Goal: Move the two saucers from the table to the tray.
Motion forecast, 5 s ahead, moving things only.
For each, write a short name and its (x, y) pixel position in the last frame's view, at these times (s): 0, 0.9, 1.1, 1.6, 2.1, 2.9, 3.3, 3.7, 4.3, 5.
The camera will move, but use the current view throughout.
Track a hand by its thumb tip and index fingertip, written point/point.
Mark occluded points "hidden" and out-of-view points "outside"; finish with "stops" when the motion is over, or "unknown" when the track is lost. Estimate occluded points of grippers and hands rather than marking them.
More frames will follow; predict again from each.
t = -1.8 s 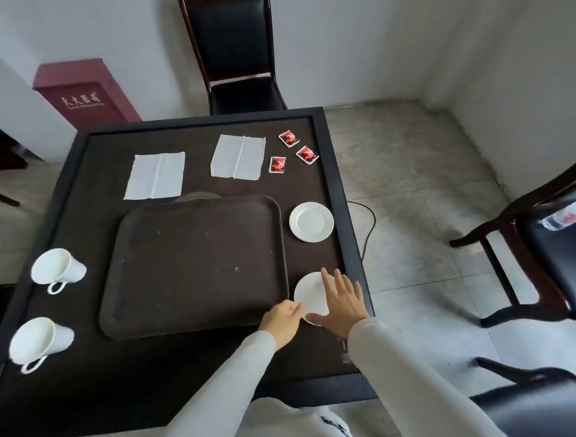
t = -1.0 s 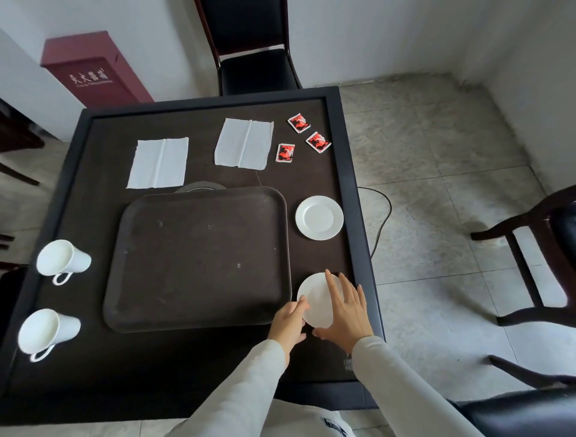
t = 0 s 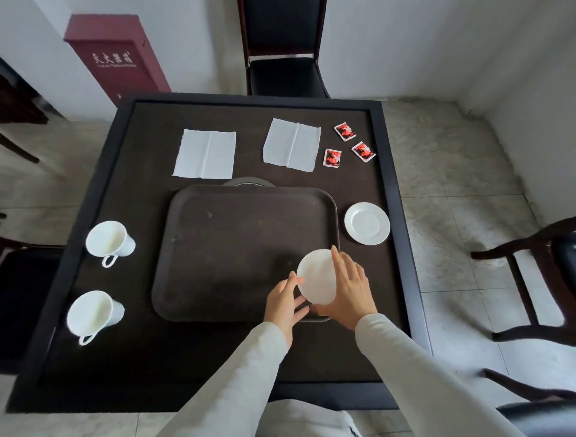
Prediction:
white saucer: (320, 277) (204, 225) (201, 220) (203, 217) (208, 218) stops
white saucer: (367, 223) (367, 223) (367, 223) (367, 223) (367, 223) (367, 223) (367, 223) (367, 223) (365, 221) (351, 216)
left hand: (303, 277)/(299, 275) (174, 225)/(183, 229) (175, 220)/(175, 222) (180, 220)/(180, 221) (194, 232)/(195, 234) (304, 234)/(303, 235) (340, 227)/(334, 230) (353, 219)/(344, 224) (355, 215)/(353, 218) (340, 213)/(339, 214)
right hand: (309, 307)/(334, 248) (198, 252)/(212, 197) (194, 245)/(208, 192) (197, 242)/(207, 190) (228, 251)/(240, 196) (327, 252)/(348, 195) (356, 249)/(379, 194) (358, 246)/(376, 195) (359, 245)/(372, 195) (345, 242)/(360, 190)

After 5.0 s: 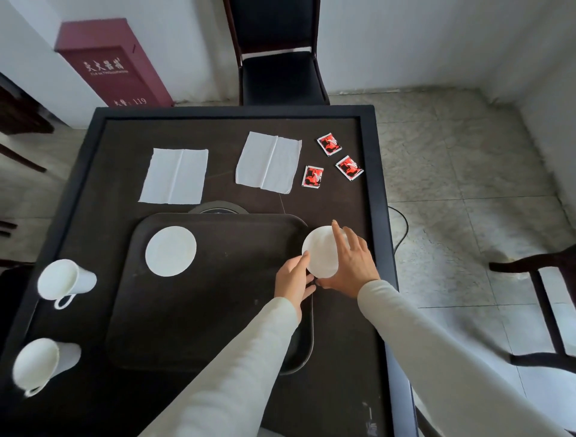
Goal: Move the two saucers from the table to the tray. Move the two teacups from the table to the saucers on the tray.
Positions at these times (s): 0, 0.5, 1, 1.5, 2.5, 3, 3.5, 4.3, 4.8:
white saucer: (325, 251) (271, 254) stops
left hand: (307, 253)/(307, 252) (251, 258)/(251, 258) (244, 253)/(247, 254) (246, 255)/(247, 254) (218, 290)/(219, 284) (181, 345)/(162, 316) (73, 365)/(54, 339) (12, 377)/(6, 356) (11, 378)/(28, 360)
right hand: (315, 283)/(334, 221) (263, 286)/(277, 222) (258, 280)/(274, 222) (259, 281)/(276, 224) (245, 281)/(268, 236) (207, 337)/(229, 285) (110, 367)/(134, 310) (18, 402)/(43, 336) (17, 401)/(48, 334)

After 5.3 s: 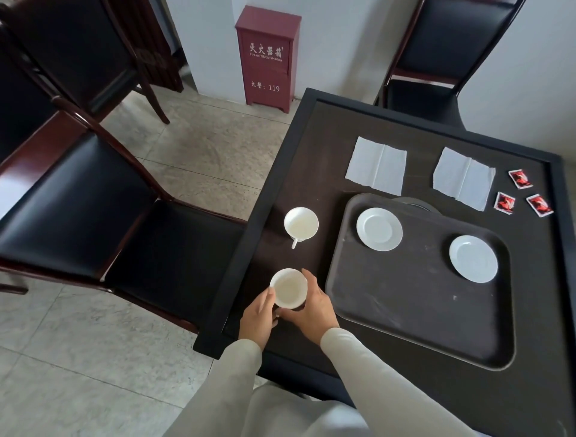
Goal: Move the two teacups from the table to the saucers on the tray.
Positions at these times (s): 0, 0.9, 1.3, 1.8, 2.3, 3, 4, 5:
white teacup: (289, 288) (341, 267) (370, 247) (384, 228) (387, 222) stops
left hand: (273, 288)/(281, 289) (321, 266)/(328, 267) (353, 247)/(359, 249) (370, 227)/(372, 227) (376, 221)/(379, 222) (378, 220)/(375, 222) (349, 219)/(350, 220) (290, 217)/(284, 216)
right hand: (277, 311)/(300, 271) (322, 282)/(356, 250) (354, 259)/(383, 234) (370, 239)/(396, 215) (378, 234)/(398, 210) (379, 232)/(400, 207) (373, 226)/(410, 191) (287, 244)/(322, 210)

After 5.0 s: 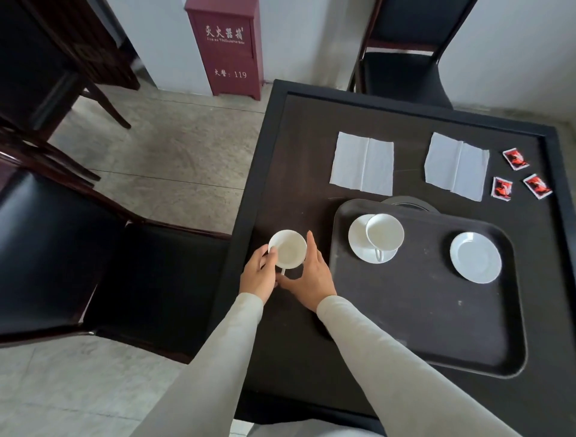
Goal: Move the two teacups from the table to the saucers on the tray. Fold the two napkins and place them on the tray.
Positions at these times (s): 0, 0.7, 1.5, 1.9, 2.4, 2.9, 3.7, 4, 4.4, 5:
white teacup: (287, 250) (287, 250) (378, 274) (443, 291) (478, 288) (490, 269) (488, 255) (487, 253) (493, 249) (493, 249)
left hand: (273, 247)/(268, 243) (277, 254)/(274, 246) (373, 292)/(374, 277) (444, 311)/(442, 295) (486, 307)/(474, 286) (495, 280)/(487, 269) (494, 265)/(481, 254) (493, 263)/(478, 252) (502, 259)/(463, 244) (496, 214)/(475, 201)
right hand: (275, 277)/(309, 232) (277, 268)/(303, 233) (371, 294)/(395, 254) (440, 314)/(461, 274) (480, 313)/(499, 276) (492, 286)/(513, 256) (492, 273)/(510, 243) (493, 272)/(512, 242) (496, 278)/(525, 241) (504, 222)/(522, 189)

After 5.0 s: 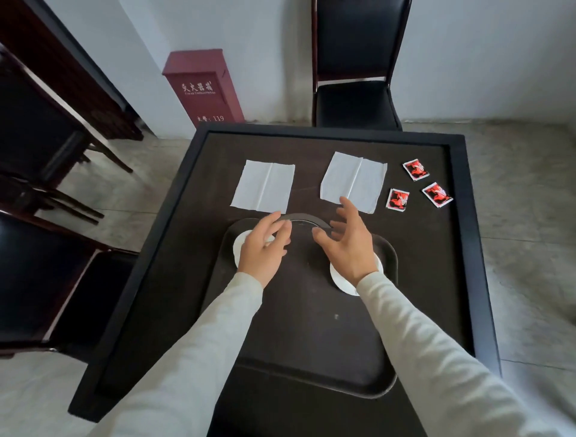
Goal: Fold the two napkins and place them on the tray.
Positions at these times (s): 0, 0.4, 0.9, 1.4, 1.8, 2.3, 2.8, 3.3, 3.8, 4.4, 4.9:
white paper napkin: (265, 187) (265, 187) (265, 187) (259, 175) (251, 182) (250, 182) (247, 173) (267, 172) (307, 176) (274, 268) (202, 316)
left hand: (288, 222)/(283, 211) (252, 173)/(253, 169) (276, 178)/(278, 174) (267, 170)/(271, 172) (245, 178)/(245, 173) (238, 178)/(235, 169) (251, 176)/(247, 156) (266, 182)/(260, 160) (285, 172)/(294, 172) (289, 232)/(287, 255) (196, 274)/(195, 313)
right hand: (315, 229)/(340, 198) (282, 193)/(301, 178) (288, 179)/(294, 184) (271, 172)/(265, 173) (261, 175)/(257, 173) (256, 177)/(259, 176) (249, 170)/(251, 174) (265, 161)/(269, 169) (290, 173)/(286, 178) (296, 252)/(320, 216) (239, 255)/(239, 247)

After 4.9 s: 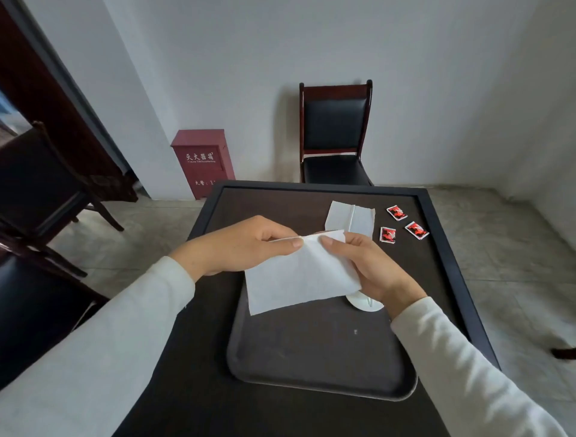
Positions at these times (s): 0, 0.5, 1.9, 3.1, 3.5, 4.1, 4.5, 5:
white paper napkin: (301, 273) (276, 298) (280, 338) (304, 320) hidden hidden hidden hidden
white paper napkin: (350, 220) (350, 220) (350, 220) (350, 220) (351, 220) (350, 224) (350, 214) (338, 222)
left hand: (302, 239)/(303, 265) (255, 287)/(256, 284) (249, 333)/(248, 323) (342, 218)/(340, 210) (370, 230)/(365, 222) (368, 235)/(368, 234) (357, 215)/(357, 215) (327, 218)/(327, 216)
right hand: (320, 235)/(307, 240) (300, 272)/(296, 281) (314, 331)/(312, 331) (375, 233)/(375, 232) (373, 228)/(375, 223) (379, 219)/(383, 214) (380, 211)/(382, 208) (358, 220)/(359, 215)

